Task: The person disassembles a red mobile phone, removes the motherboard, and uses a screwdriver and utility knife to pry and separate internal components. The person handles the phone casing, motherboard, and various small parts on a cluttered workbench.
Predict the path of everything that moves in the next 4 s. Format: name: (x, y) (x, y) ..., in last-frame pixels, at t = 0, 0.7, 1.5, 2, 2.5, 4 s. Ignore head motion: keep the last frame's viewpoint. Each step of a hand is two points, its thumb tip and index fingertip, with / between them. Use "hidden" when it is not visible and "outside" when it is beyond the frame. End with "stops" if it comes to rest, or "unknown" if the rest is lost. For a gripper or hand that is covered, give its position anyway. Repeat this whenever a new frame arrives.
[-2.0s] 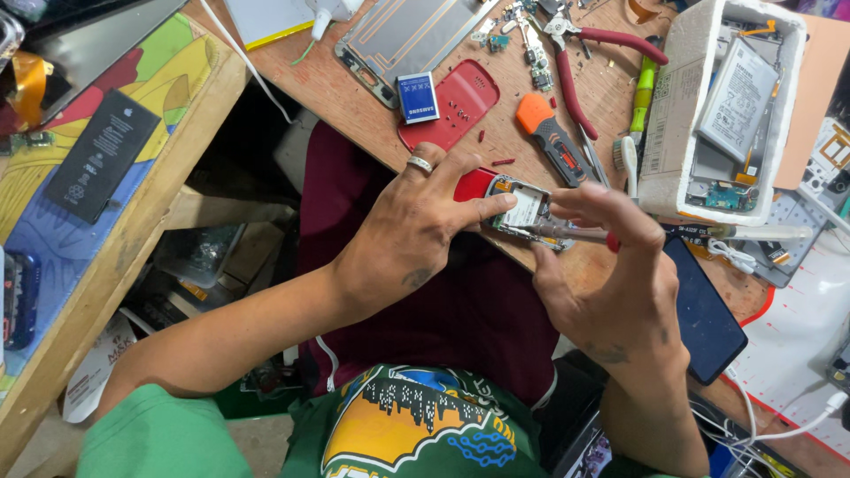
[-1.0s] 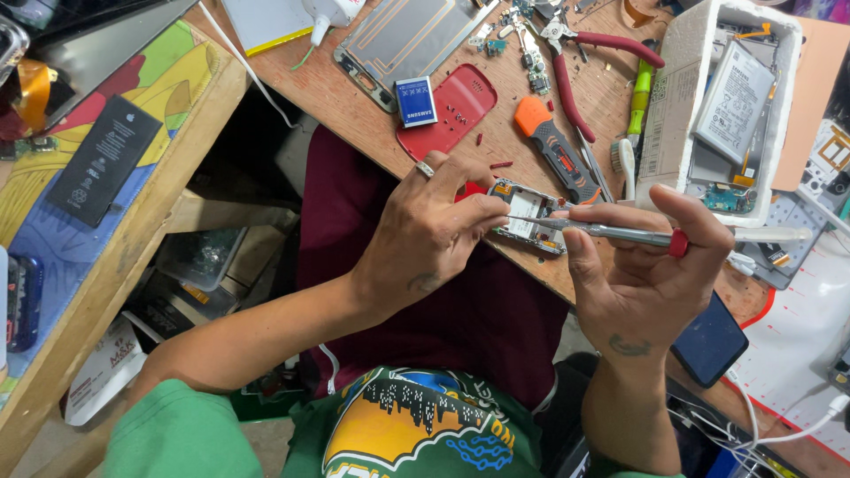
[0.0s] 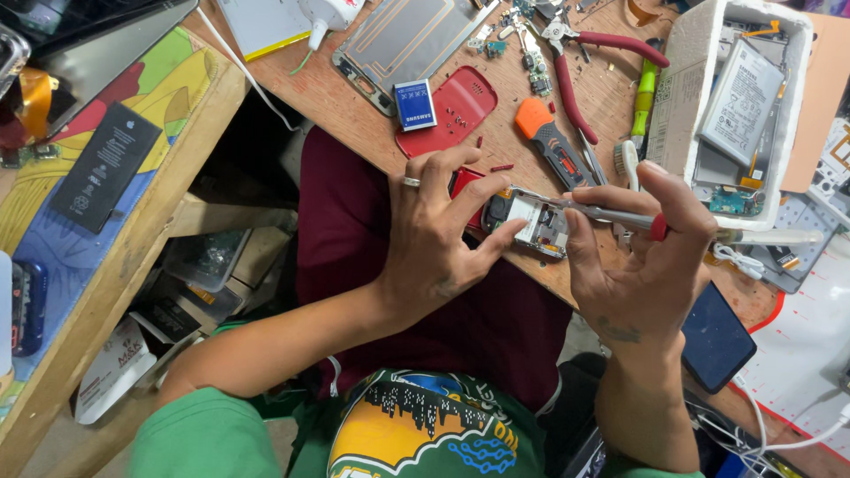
silver screwdriver with red cap: (594, 212) (583, 206) (568, 194) (564, 195) (572, 197) (555, 200)
right hand: (570, 214)/(648, 185) (564, 210)/(638, 175) (542, 195)/(602, 145) (543, 195)/(598, 157) (553, 200)/(616, 162) (532, 205)/(574, 173)

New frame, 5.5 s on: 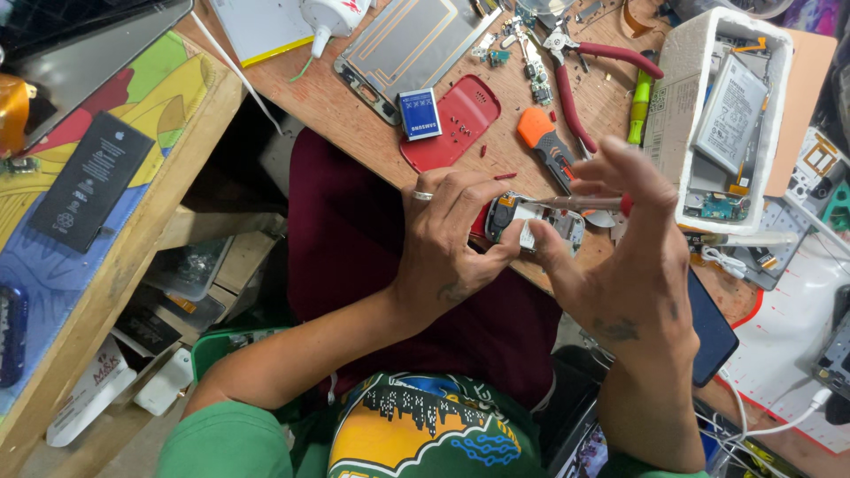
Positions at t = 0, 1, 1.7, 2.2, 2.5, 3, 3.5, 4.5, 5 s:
silver screwdriver with red cap: (574, 202) (588, 204) (579, 206) (585, 206) (585, 206) (594, 214) (630, 211) (637, 245) (575, 210)
left hand: (518, 225)/(505, 184) (517, 224)/(505, 186) (515, 223)/(503, 186) (516, 226)/(505, 186) (516, 225)/(504, 187) (515, 225)/(503, 186) (524, 231)/(509, 192) (490, 251)/(481, 161) (481, 257)/(468, 188)
right hand: (541, 228)/(619, 163) (562, 208)/(639, 159) (556, 209)/(623, 158) (566, 207)/(625, 156) (560, 204)/(628, 157) (565, 213)/(635, 172) (599, 207)/(689, 165) (616, 238)/(648, 242) (579, 224)/(587, 220)

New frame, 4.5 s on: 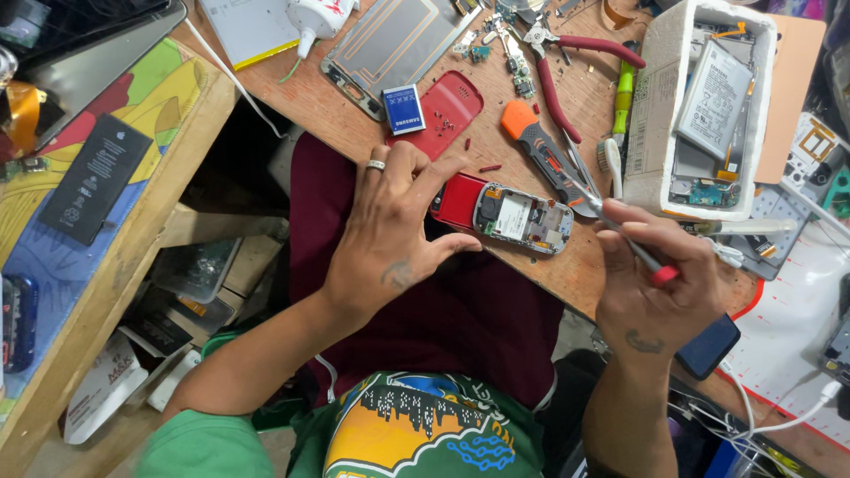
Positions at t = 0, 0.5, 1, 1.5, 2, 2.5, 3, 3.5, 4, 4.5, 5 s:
red slider mobile phone: (501, 211) (490, 220) (485, 222) (486, 226) (498, 226) (505, 221) (519, 222) (527, 230) (529, 233) (495, 207) (461, 210)
silver screwdriver with red cap: (622, 234) (560, 202) stops
left hand: (476, 245)/(461, 157) (468, 252)/(450, 184) (458, 249)/(443, 180) (461, 251)/(446, 178) (476, 260)/(467, 153) (476, 224)/(456, 158) (471, 214)/(474, 182) (491, 222)/(492, 184) (491, 225)/(499, 189) (501, 224)/(479, 165) (467, 216)/(449, 174)
right hand: (600, 228)/(632, 230) (565, 216)/(571, 211) (506, 267)/(542, 206) (507, 267)/(546, 214) (512, 275)/(565, 238) (502, 271)/(568, 208) (497, 266)/(561, 206) (510, 261)/(556, 194) (513, 265)/(561, 201) (485, 284)/(537, 202) (549, 168)/(567, 140)

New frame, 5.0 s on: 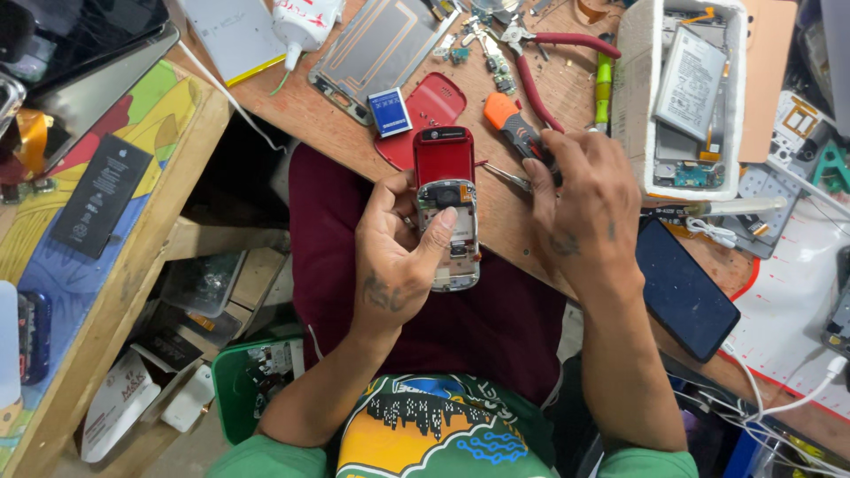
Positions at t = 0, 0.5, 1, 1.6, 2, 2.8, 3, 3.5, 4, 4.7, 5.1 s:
red slider mobile phone: (446, 208) (452, 204) (456, 210) (477, 247) (484, 256) (482, 261) (478, 256) (486, 265) (474, 276) (482, 280) (485, 286)
orange and black pry knife: (526, 141) (540, 153) (645, 216) (614, 268) (603, 271) (603, 253) (602, 269) (603, 243) (620, 281) (609, 277) (597, 289)
left hand: (452, 213)/(434, 176) (453, 210)/(437, 180) (457, 216)/(441, 184) (477, 250)/(460, 221) (490, 267)/(468, 239) (480, 275)/(470, 244) (479, 269)/(473, 234) (483, 279)/(483, 233) (480, 278)/(480, 238) (489, 284)/(487, 235) (490, 293)/(490, 238)
right hand: (532, 165)/(547, 137) (535, 162)/(545, 140) (578, 213)/(634, 202) (546, 245)/(571, 229) (536, 244)/(558, 230) (545, 241)/(558, 227) (534, 248)/(553, 239) (560, 240)/(559, 231) (543, 250)/(560, 227) (534, 244)/(543, 223) (530, 243)/(544, 229)

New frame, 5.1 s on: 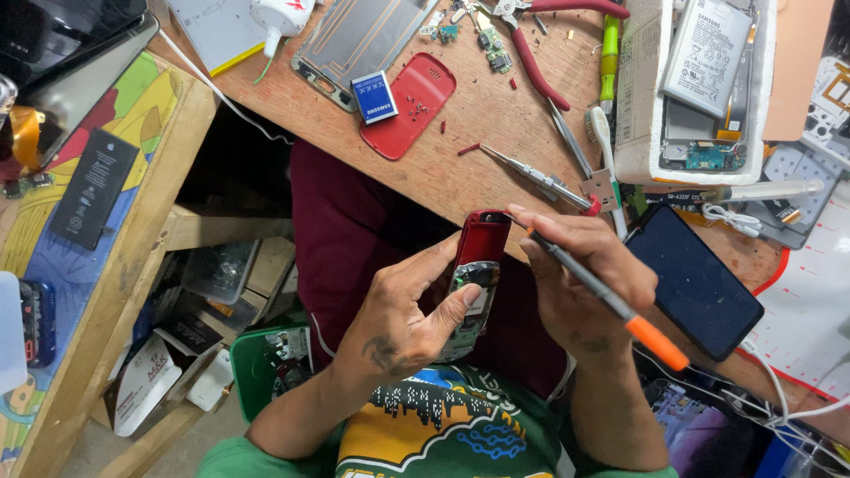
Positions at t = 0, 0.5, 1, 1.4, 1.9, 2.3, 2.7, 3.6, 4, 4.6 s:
orange and black pry knife: (594, 287) (642, 222) (642, 212) (641, 206) (639, 233) (622, 284) (618, 294) (631, 200) (657, 215) (628, 267)
left hand: (477, 290)/(479, 230) (469, 296)/(481, 237) (468, 298)/(482, 244) (464, 300)/(478, 242) (466, 289)/(476, 235) (468, 290)/(480, 233) (467, 297)/(481, 233) (461, 300)/(479, 243) (463, 281)/(476, 231) (478, 290)/(469, 251)
right hand: (523, 235)/(537, 221) (545, 238)/(555, 216) (552, 236)/(564, 214) (557, 237)/(563, 214) (545, 233)/(564, 211) (530, 250)/(552, 229) (525, 254)/(551, 235) (549, 231)/(554, 213) (588, 225)/(585, 212) (532, 249)/(568, 241)

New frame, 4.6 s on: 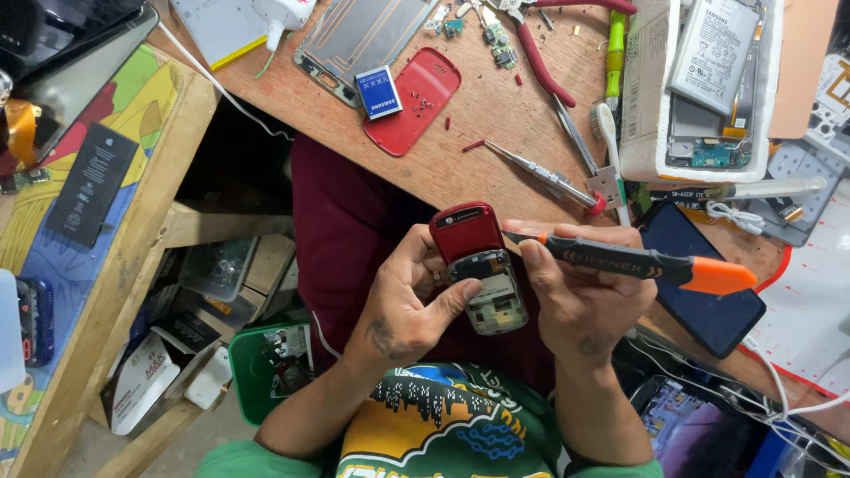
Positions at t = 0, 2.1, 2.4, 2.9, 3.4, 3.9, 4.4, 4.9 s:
red slider mobile phone: (478, 267) (463, 197) (464, 214) (476, 240) (477, 247) (492, 247) (511, 257) (504, 266)
orange and black pry knife: (627, 262) outside (778, 139) (603, 355) (580, 328) (535, 295) (554, 302) (557, 313)
left hand: (478, 285)/(468, 245) (455, 202)/(453, 156) (463, 226)/(456, 175) (480, 254)/(463, 209) (483, 259)/(472, 216) (486, 270)/(483, 222) (442, 257)/(465, 228) (439, 271)/(467, 228)
right hand: (531, 244)/(568, 236) outside (761, 121)/(795, 52) (557, 289)/(563, 240) (547, 271)/(543, 233) (483, 283)/(527, 247) (502, 287)/(542, 250) (506, 295)/(541, 266)

